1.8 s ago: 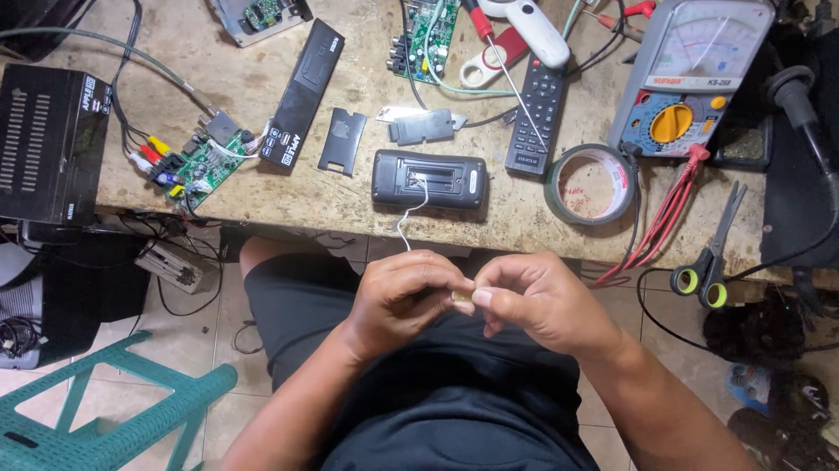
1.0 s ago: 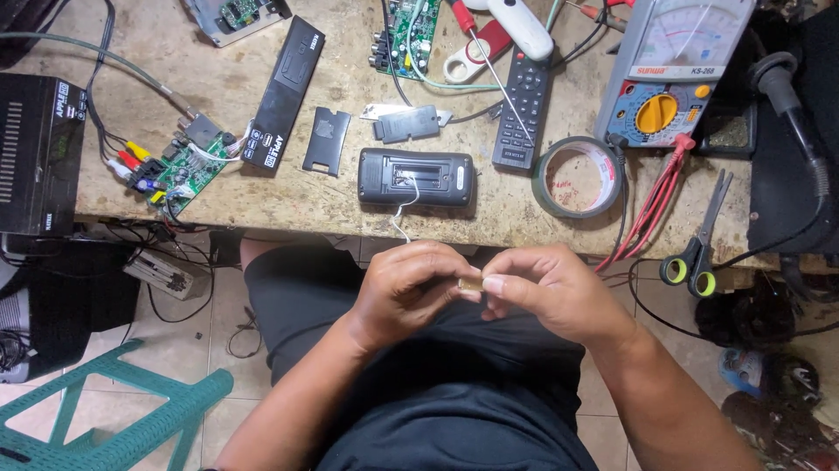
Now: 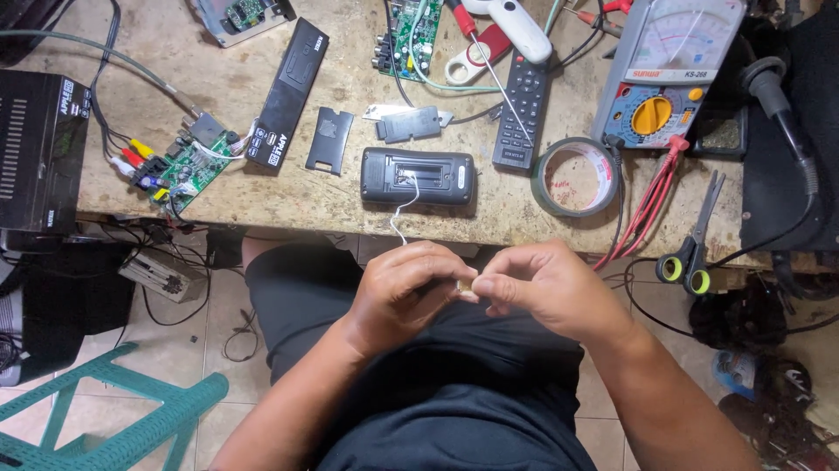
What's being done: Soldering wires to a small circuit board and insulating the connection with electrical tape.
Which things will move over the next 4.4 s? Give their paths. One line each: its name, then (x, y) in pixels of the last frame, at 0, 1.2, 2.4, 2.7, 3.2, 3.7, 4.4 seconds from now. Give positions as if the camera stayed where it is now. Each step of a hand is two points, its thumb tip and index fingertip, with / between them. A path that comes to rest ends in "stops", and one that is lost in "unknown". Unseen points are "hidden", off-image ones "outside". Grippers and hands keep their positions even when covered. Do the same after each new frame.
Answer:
small narrow green-tan circuit board: (465, 287) (463, 289) (451, 289) (451, 288) (450, 281) (444, 286) (440, 288)
left hand: (475, 283)/(473, 279) (466, 288)/(464, 282) (453, 288)/(452, 282) (449, 289)/(446, 282) (440, 284)/(441, 272) (436, 287)/(437, 280) (434, 289)/(431, 280)
right hand: (478, 285)/(479, 295) (481, 291)/(473, 307) (467, 283)/(465, 298) (469, 284)/(455, 297) (458, 285)/(452, 292) (451, 288)/(447, 289) (446, 292)/(442, 291)

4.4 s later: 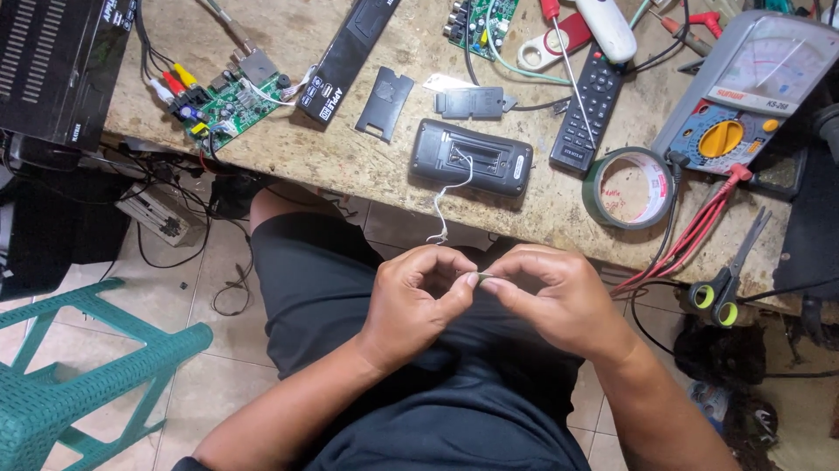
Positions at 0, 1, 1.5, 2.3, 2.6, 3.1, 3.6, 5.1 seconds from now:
left hand: (475, 277)/(473, 267) (474, 281)/(473, 271) (470, 275)/(471, 268) (463, 270)/(463, 263) (465, 274)/(465, 268) (469, 275)/(467, 267) (465, 272)/(463, 263) (458, 266)/(457, 257)
right hand: (487, 282)/(482, 280) (494, 284)/(480, 284) (486, 279)/(481, 279) (496, 262)/(488, 247) (482, 270)/(478, 276) (485, 277)/(480, 280) (483, 281)/(477, 269) (507, 259)/(492, 250)

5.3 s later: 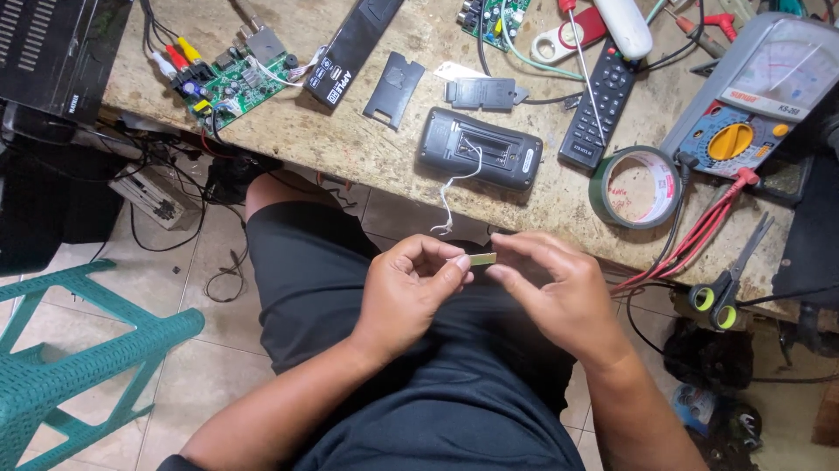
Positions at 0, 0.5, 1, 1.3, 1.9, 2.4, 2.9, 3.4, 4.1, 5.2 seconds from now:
roll of green tape: (636, 187) (636, 187) (636, 187) (636, 187) (636, 187) (636, 187) (636, 187) (636, 187) (636, 187) (624, 224)
left hand: (468, 263)/(464, 254) (466, 265)/(464, 257) (470, 272)/(467, 263) (468, 271)/(467, 263) (469, 271)/(468, 264) (477, 276)/(472, 259) (474, 281)/(474, 277) (475, 274)/(475, 272) (474, 284)/(477, 279) (523, 209)/(538, 205)
right hand: (493, 268)/(490, 245) (494, 269)/(481, 265) (485, 276)/(483, 268) (492, 275)/(484, 270) (482, 277)/(484, 271) (486, 261)/(505, 223) (499, 252)/(510, 234) (497, 253)/(494, 240) (503, 254)/(488, 250) (610, 273)/(616, 261)

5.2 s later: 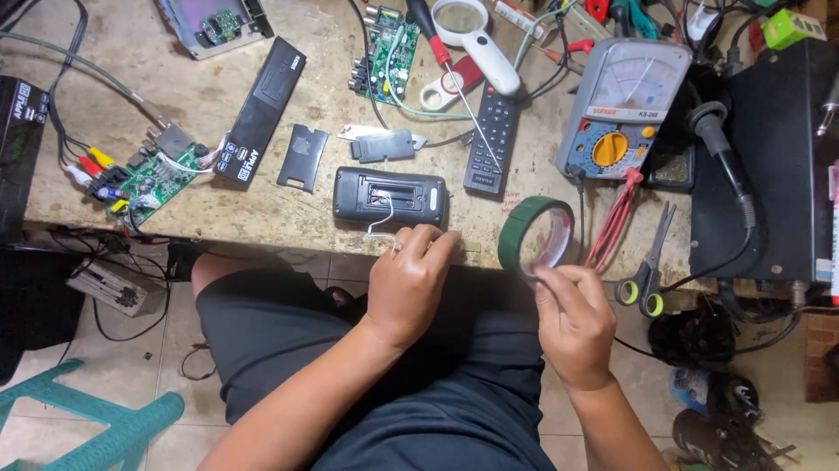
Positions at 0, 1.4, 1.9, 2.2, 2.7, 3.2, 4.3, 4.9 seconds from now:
roll of green tape: (537, 238) (450, 362) (459, 367) (459, 370) (457, 367) (459, 372) (468, 373) (471, 376)
scissors with black and lime handles: (650, 264) (650, 264) (647, 265) (646, 260) (657, 320) (615, 384) (530, 370) (531, 384)
left hand: (443, 242)/(454, 237) (448, 332)/(445, 333) (462, 332)/(453, 333) (469, 331)/(461, 338) (471, 330)/(465, 330) (475, 337)/(465, 341) (493, 336)/(466, 339) (486, 332)/(475, 332)
right hand: (537, 285)/(539, 273) (429, 400)/(472, 395) (615, 300)/(630, 284) (637, 289)/(657, 270) (680, 349)/(680, 316) (663, 423)/(626, 379) (573, 391)/(541, 379) (576, 406)/(536, 385)

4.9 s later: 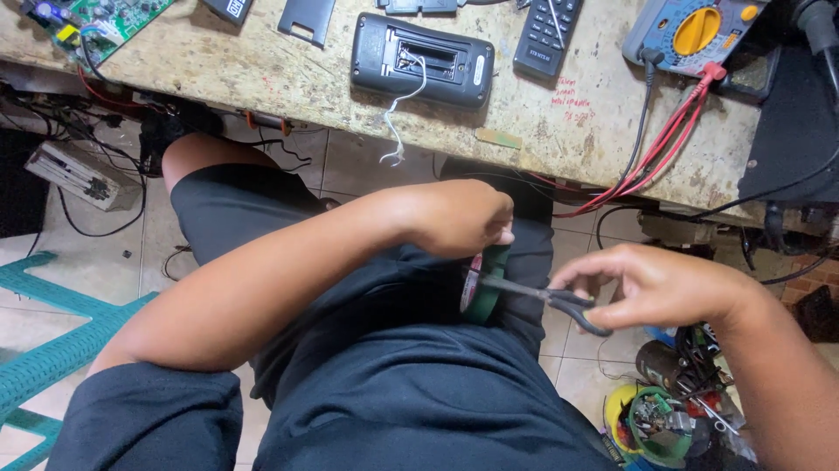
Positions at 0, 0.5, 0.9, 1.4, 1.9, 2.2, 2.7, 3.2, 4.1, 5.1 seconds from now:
roll of green tape: (484, 284) (467, 270) (691, 155) (697, 148) (682, 149) stops
scissors with black and lime handles: (548, 296) (497, 258) (668, 142) (727, 93) (497, 243) (496, 237) (497, 238) (496, 239) (495, 251) (604, 128)
small piece of green tape: hidden (474, 246) (453, 182) (461, 195) (473, 190) (480, 192) (482, 197) (481, 201) (469, 206) hidden
left hand: (507, 238)/(492, 240) (470, 228)/(458, 239) (438, 192)/(434, 192) (450, 200)/(454, 184) (467, 192)/(462, 184) (473, 195)/(469, 185) (478, 203)/(473, 192) (478, 206)/(472, 195) (471, 215)/(465, 204) (143, 247)/(126, 260)
right hand: (592, 320)/(550, 299) (462, 299)/(499, 258) (665, 199)/(698, 148) (677, 158)/(747, 107) (491, 301)/(486, 248) (493, 297)/(485, 240) (496, 298)/(486, 246) (496, 298)/(489, 251) (487, 303)/(483, 252) (623, 167)/(622, 152)

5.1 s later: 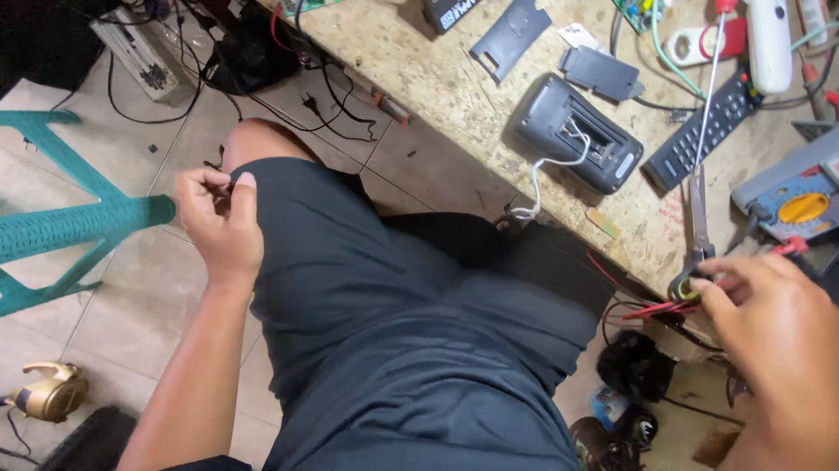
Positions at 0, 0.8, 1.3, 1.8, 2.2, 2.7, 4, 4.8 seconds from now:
scissors with black and lime handles: (700, 249) hidden hidden hidden (686, 226) stops
narrow strip of green tape: hidden (415, 148) (416, 149) (367, 207) (507, 365) (553, 377) (575, 307) (552, 233)
left hand: (245, 179)/(226, 185) (251, 254)/(222, 240) unknown
right hand: (701, 288)/(705, 275) (425, 179)/(432, 158) (416, 171)/(420, 151) (378, 223)/(377, 203) (512, 374)/(510, 358) (566, 382)/(557, 381) (565, 323)/(582, 321) (565, 258)/(563, 252)

